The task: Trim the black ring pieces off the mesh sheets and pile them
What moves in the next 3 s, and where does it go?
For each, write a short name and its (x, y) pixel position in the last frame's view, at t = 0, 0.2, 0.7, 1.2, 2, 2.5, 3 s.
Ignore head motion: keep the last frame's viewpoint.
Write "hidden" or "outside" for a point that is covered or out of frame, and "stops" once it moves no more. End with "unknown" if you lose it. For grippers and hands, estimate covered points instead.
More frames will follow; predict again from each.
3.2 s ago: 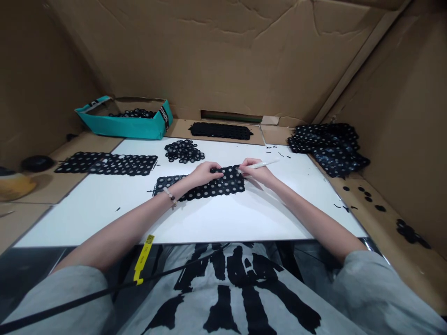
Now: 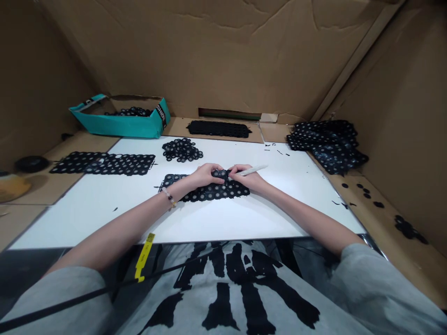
black ring mesh sheet: (206, 188) (206, 187) (208, 188) (213, 188) (213, 187) (212, 187) (218, 188)

